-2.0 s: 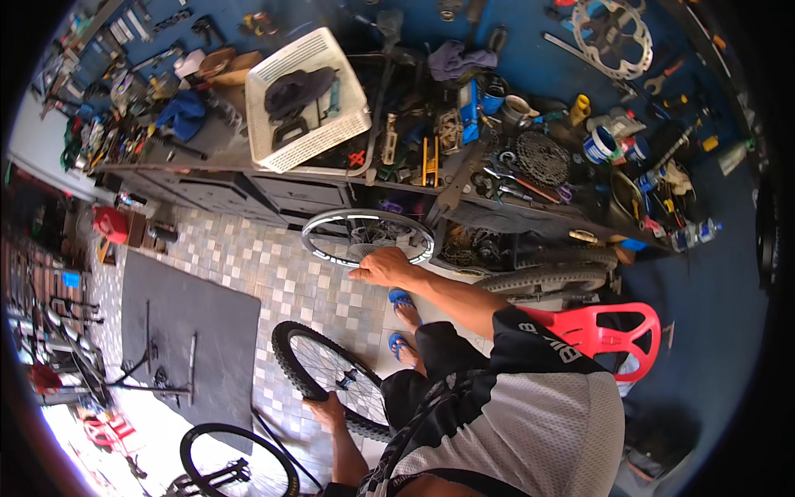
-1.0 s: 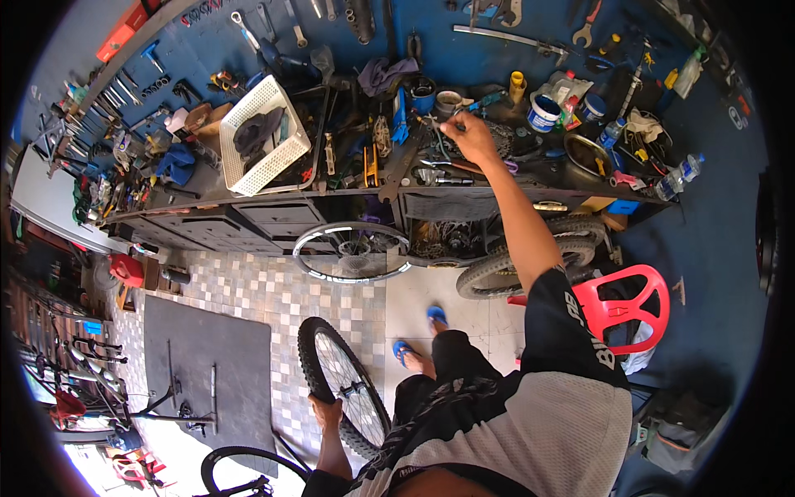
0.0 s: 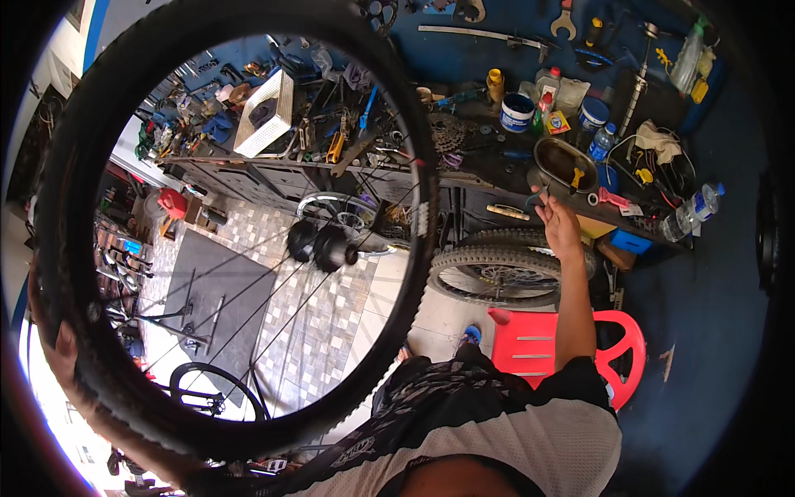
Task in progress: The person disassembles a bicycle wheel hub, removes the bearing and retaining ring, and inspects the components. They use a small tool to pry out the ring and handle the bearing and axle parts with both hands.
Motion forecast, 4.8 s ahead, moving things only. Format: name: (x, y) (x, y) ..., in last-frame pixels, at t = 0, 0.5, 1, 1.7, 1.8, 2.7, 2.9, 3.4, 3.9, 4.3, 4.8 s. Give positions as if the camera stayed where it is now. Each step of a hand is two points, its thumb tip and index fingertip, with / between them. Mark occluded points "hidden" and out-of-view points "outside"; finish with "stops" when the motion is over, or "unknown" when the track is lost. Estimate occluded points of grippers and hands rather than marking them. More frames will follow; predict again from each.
bicycle wheel with black knobby tire: (255, 234) (278, 208) (286, 197) (280, 205) (280, 209) (283, 198) stops
small dark-handled pliers: (537, 199) (485, 214) (405, 202) (393, 196) (394, 196) (394, 194) (393, 194) (390, 196) (400, 193) (390, 195) (389, 192)
splined freehub body with bearing: (348, 255) (375, 214) (375, 197) (375, 200) (381, 204) (369, 193) (370, 197) (369, 198) (370, 196) (365, 194) (364, 193)
left hand: (61, 326)/(34, 265) (88, 177)/(91, 134) (154, 249)/(111, 142) (118, 223)/(93, 167) (87, 197)/(75, 160) (149, 250)/(118, 171) (149, 241)/(103, 170) (147, 258)/(117, 173) (146, 255)/(116, 176) (162, 227)/(114, 155) (145, 252)/(116, 173)
right hand: (555, 195)/(541, 191) (493, 229)/(484, 228) (406, 213)/(419, 204) (394, 211)/(406, 201) (392, 213)/(405, 201) (389, 207)/(404, 200) (389, 209)/(404, 202) (389, 208)/(403, 202) (405, 196)/(420, 192) (393, 206)/(409, 200) (390, 205)/(405, 201)

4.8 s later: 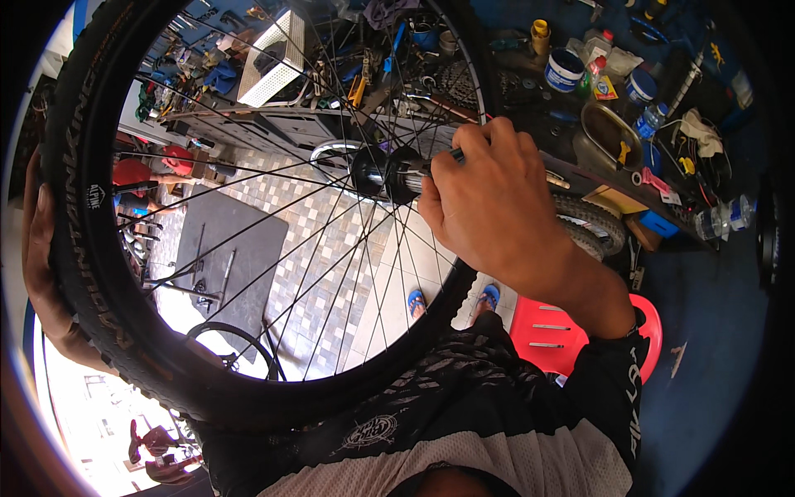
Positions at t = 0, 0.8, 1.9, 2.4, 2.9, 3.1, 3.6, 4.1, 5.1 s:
bicycle wheel with black knobby tire: (288, 190) hidden (287, 195) (295, 197) (294, 210) (296, 206) (295, 193) (327, 211) hidden
small dark-handled pliers: (435, 165) (429, 168) (446, 171) (520, 177) (451, 222) (452, 222) (469, 193) (566, 150) hidden
thin metal retaining ring: hidden hidden hidden (422, 182) (422, 182) (422, 182) (441, 185) (537, 154) (577, 148)
splined freehub body with bearing: (416, 178) hidden (418, 180) (428, 184) (434, 195) (435, 191) (431, 181) (467, 200) hidden
right hand: (437, 183)/(455, 178) (435, 185)/(456, 177) (445, 183)/(464, 173) (492, 190)/(480, 172) (454, 201)/(456, 197) (454, 200)/(455, 195) (444, 194)/(438, 172) (538, 166)/(535, 144) (566, 137)/(574, 131)

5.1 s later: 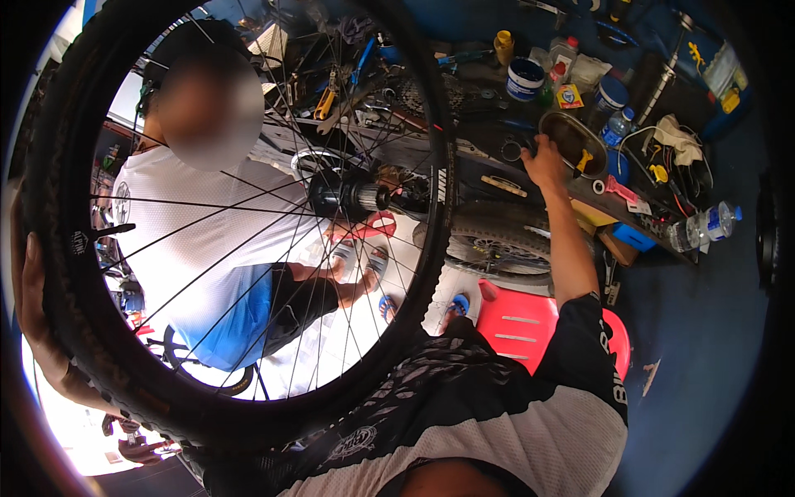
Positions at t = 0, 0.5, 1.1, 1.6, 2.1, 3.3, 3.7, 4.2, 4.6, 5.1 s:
splined freehub body with bearing: hidden hidden hidden (382, 197) (383, 195) (386, 202) (387, 198) (395, 196) (407, 195) (438, 176)
right hand: (526, 146)/(536, 140) (532, 155)/(537, 152) (508, 143)/(517, 130) (373, 222)/(387, 178) (375, 219)/(384, 180) (358, 214)/(387, 194) (363, 203)/(381, 192) (378, 200)/(391, 187) (386, 200)/(401, 187) (454, 155)/(426, 180)

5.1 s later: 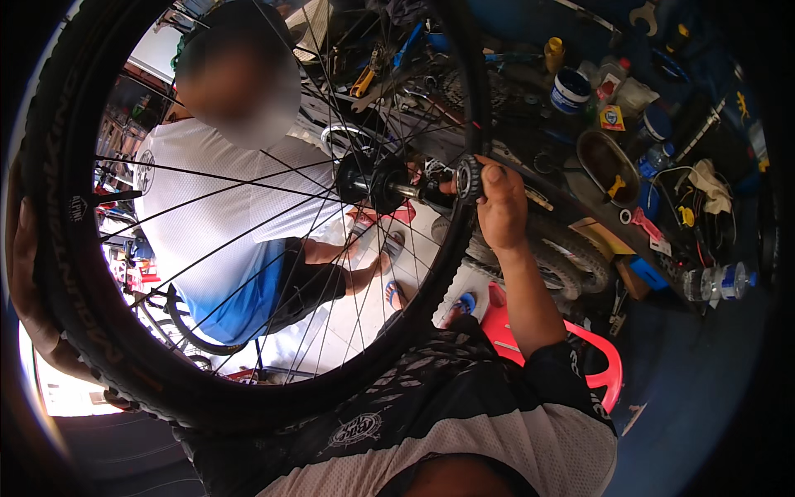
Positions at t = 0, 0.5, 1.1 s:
splined freehub body with bearing: (468, 179) (496, 181) (487, 196)
left hand: (69, 304)/(29, 248) (78, 279)/(34, 224) (85, 290)/(32, 240)
right hand: (490, 162)/(455, 179) (525, 178)/(477, 201) (472, 235)/(473, 169)

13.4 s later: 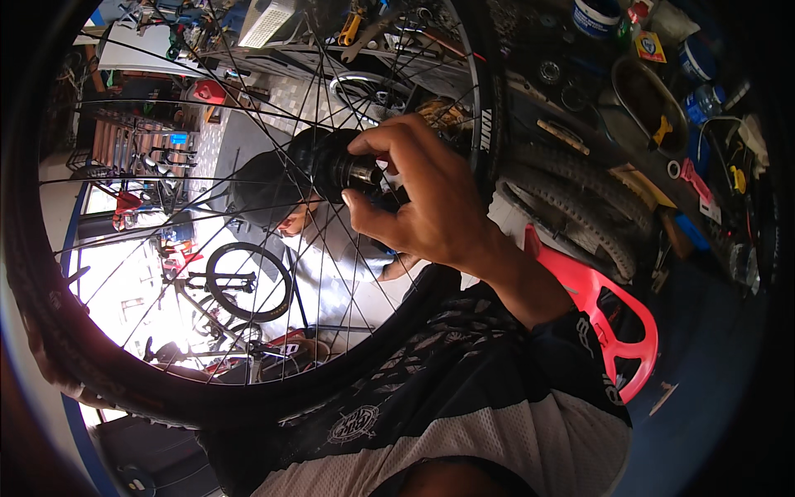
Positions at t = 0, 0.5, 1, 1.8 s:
metal coil spring: (360, 171) (419, 159) (447, 151) (451, 152)
right hand: (353, 200)/(359, 151) (444, 180)/(415, 119) (491, 149)/(435, 106) (489, 165)/(445, 107)

